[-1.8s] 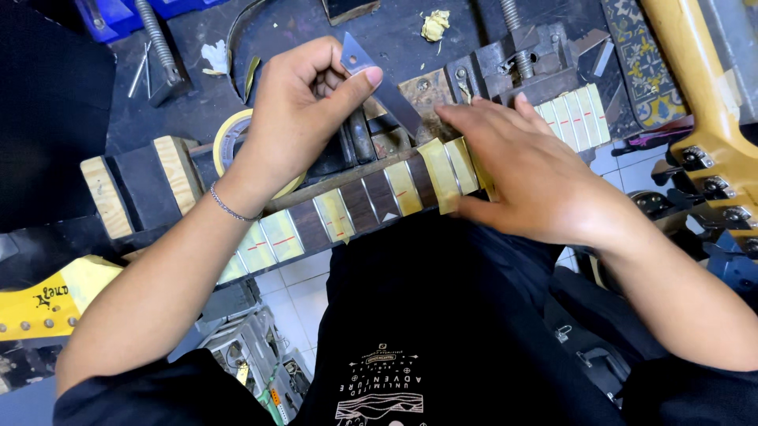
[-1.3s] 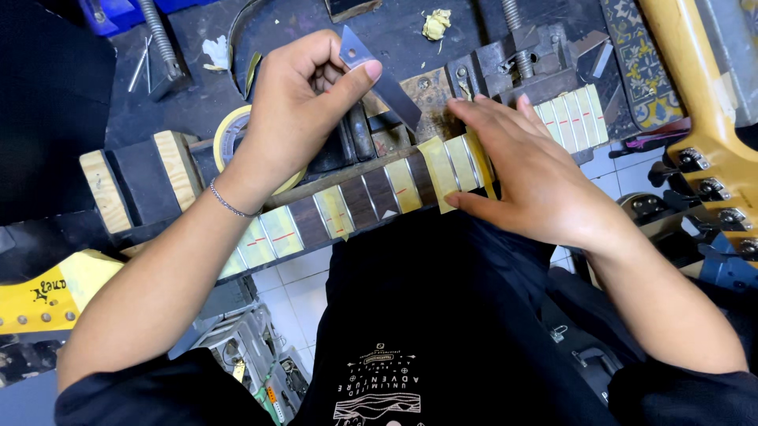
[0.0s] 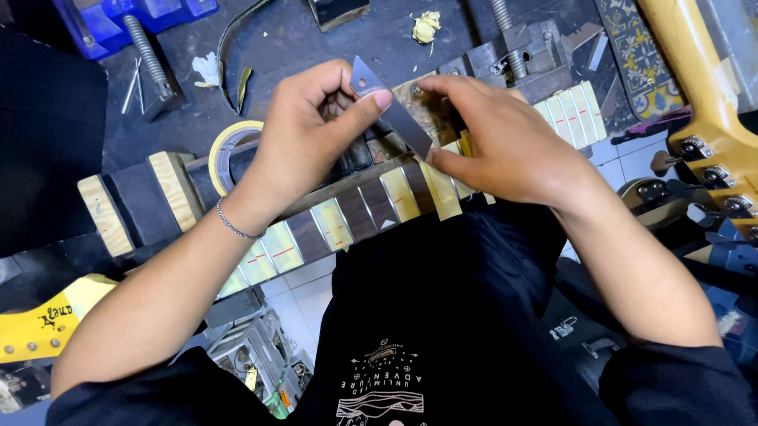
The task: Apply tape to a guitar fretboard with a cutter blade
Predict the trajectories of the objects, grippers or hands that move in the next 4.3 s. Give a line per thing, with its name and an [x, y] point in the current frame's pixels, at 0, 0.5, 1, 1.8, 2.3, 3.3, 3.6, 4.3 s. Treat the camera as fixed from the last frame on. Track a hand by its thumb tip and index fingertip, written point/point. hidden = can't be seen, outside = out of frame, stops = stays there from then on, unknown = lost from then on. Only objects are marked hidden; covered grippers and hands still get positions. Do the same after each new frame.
steel cutter blade: [392, 109] [425, 159] [477, 172] [460, 156] [451, 158] [454, 184] [460, 203] [509, 214]
left hand: [387, 95]/[350, 121] [420, 140]/[379, 160] [436, 160]/[435, 143] [421, 138]/[422, 122] [415, 136]/[416, 125] [414, 138]/[419, 127] [414, 139]/[418, 126] [448, 202]/[438, 201]
right hand: [429, 155]/[420, 84] [464, 248]/[468, 126] [479, 213]/[491, 161] [466, 205]/[466, 166] [463, 206]/[461, 166] [473, 236]/[466, 198] [480, 255]/[473, 219] [529, 258]/[526, 227]

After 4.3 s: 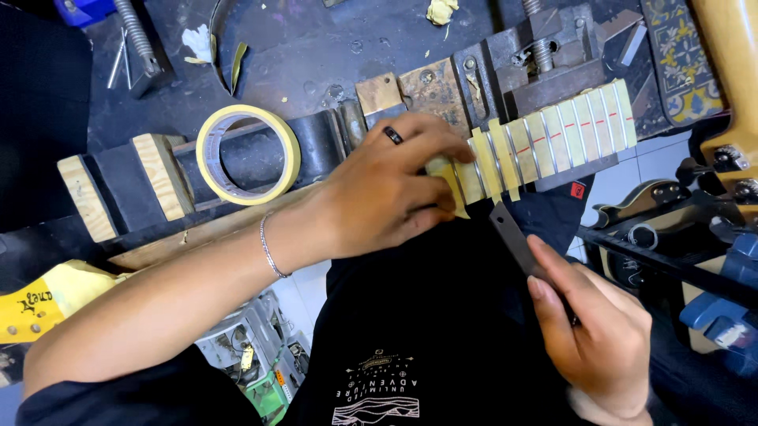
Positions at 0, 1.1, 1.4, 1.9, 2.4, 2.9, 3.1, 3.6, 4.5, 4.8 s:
steel cutter blade: [521, 246] [672, 139] [648, 88] [640, 87] stops
narrow strip of masking tape: hidden [407, 104] [409, 132] [405, 118] [419, 131] [418, 134] [420, 133] [418, 134] stops
left hand: [452, 211]/[441, 208] [401, 102]/[417, 116] [407, 131]/[432, 119] [400, 117]/[432, 120] [415, 130]/[442, 130] [413, 134]/[438, 137] [417, 131]/[440, 139] [415, 135]/[434, 146] [413, 133]/[431, 148] [411, 133]/[415, 160]
right hand: [537, 278]/[536, 244] [673, 172]/[701, 131] [653, 108]/[673, 90] [687, 133]/[697, 115] [461, 234]/[433, 218] [450, 219]/[432, 230] [452, 219]/[435, 232] [447, 221]/[430, 233] [456, 220]/[431, 232] [455, 218]/[430, 229]

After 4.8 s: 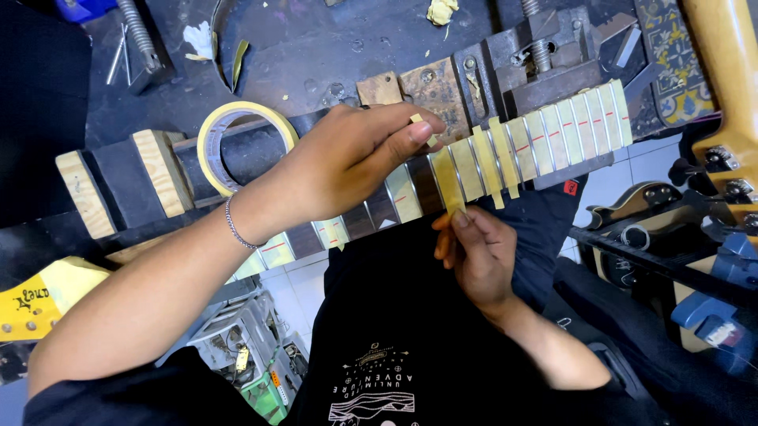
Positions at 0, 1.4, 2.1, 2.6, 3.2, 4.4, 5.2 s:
narrow strip of masking tape: [424, 130] [429, 116] [421, 108] [423, 111] [418, 103] [428, 105] [472, 191]
left hand: [422, 127]/[423, 155] [430, 116]/[451, 127] [424, 113]/[424, 152] [427, 118]/[432, 133] [413, 108]/[437, 86] [441, 153]/[436, 67] [454, 217]/[475, 166]
right hand: [459, 214]/[435, 226] [452, 205]/[436, 211] [456, 197]/[447, 191] [481, 254]/[452, 208] [477, 244]/[444, 203] [426, 295]/[401, 271] [472, 206]/[476, 197]

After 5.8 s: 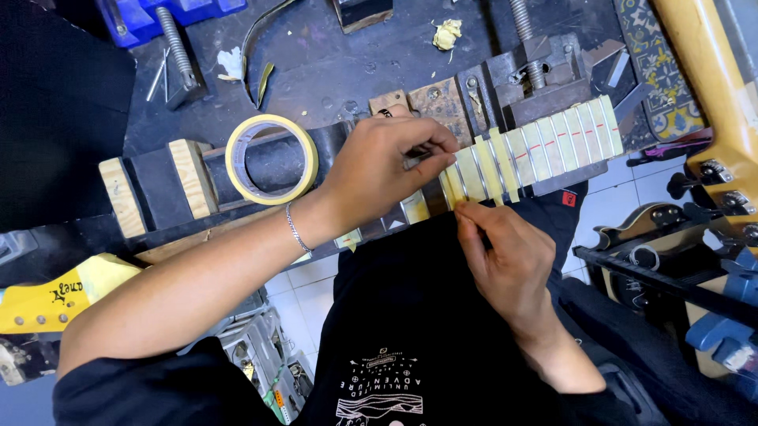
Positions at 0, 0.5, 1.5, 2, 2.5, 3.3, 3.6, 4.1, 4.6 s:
roll of yellow masking tape: [271, 160] [271, 160] [298, 123] [480, 268] [461, 278] [462, 263] stops
narrow strip of masking tape: [456, 181] [472, 174] stops
left hand: [452, 156]/[452, 156] [468, 145]/[468, 140] [337, 175]/[309, 173] [416, 264]/[426, 259] [448, 268]/[441, 262] [413, 138]/[411, 150] [418, 139]/[406, 152] [423, 138]/[416, 152] [430, 144]/[418, 157]
right hand: [464, 217]/[461, 207] [483, 204]/[477, 202] [499, 256]/[493, 247] [486, 332]/[467, 302] [449, 327]/[444, 289] [457, 282]/[443, 306] [455, 286]/[442, 309] [464, 283]/[447, 306] [463, 284]/[447, 309]

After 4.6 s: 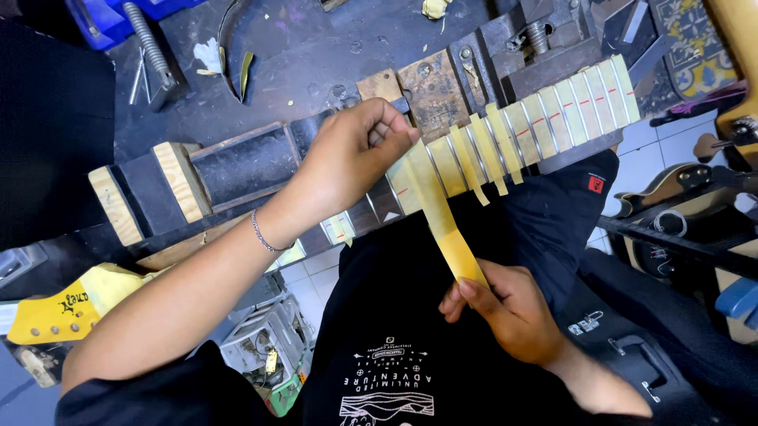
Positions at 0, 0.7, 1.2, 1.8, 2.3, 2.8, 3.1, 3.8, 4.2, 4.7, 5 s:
roll of yellow masking tape: [464, 263] [456, 264] [471, 278] [468, 271] [469, 264] [476, 248] [470, 248] stops
left hand: [417, 132]/[405, 147] [418, 150]/[411, 151] [428, 134]/[415, 145] [430, 137]/[417, 144] [428, 131]/[421, 132] [427, 138]/[400, 152] [424, 141]/[402, 155] [423, 142]/[399, 156] [422, 140]/[399, 156] [421, 139]/[392, 157] [421, 138]/[392, 158]
right hand: [461, 282]/[447, 306] [460, 280]/[446, 303] [464, 289]/[453, 306] [464, 285]/[448, 299] [463, 283]/[450, 295] [463, 288]/[455, 292] [459, 286]/[452, 290] stops

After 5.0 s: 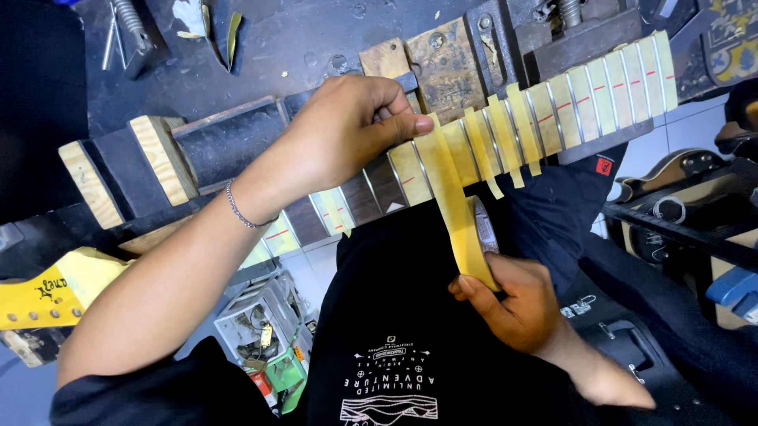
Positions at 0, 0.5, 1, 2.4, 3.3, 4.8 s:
steel cutter blade: [690, 43] [690, 43] [690, 43] [690, 43] [690, 43] [538, 200]
roll of yellow masking tape: [476, 244] [474, 247] [477, 251] [472, 253] [470, 255] [461, 264]
left hand: [432, 123]/[399, 144] [430, 135]/[431, 131] [434, 154]/[427, 126] [438, 170]/[430, 106] [464, 228]/[482, 223] [457, 274]/[479, 267]
right hand: [465, 280]/[454, 288] [467, 283]/[455, 290] [468, 286]/[458, 294] [465, 276]/[454, 292] [756, 96]/[747, 105] [573, 233]/[554, 200]

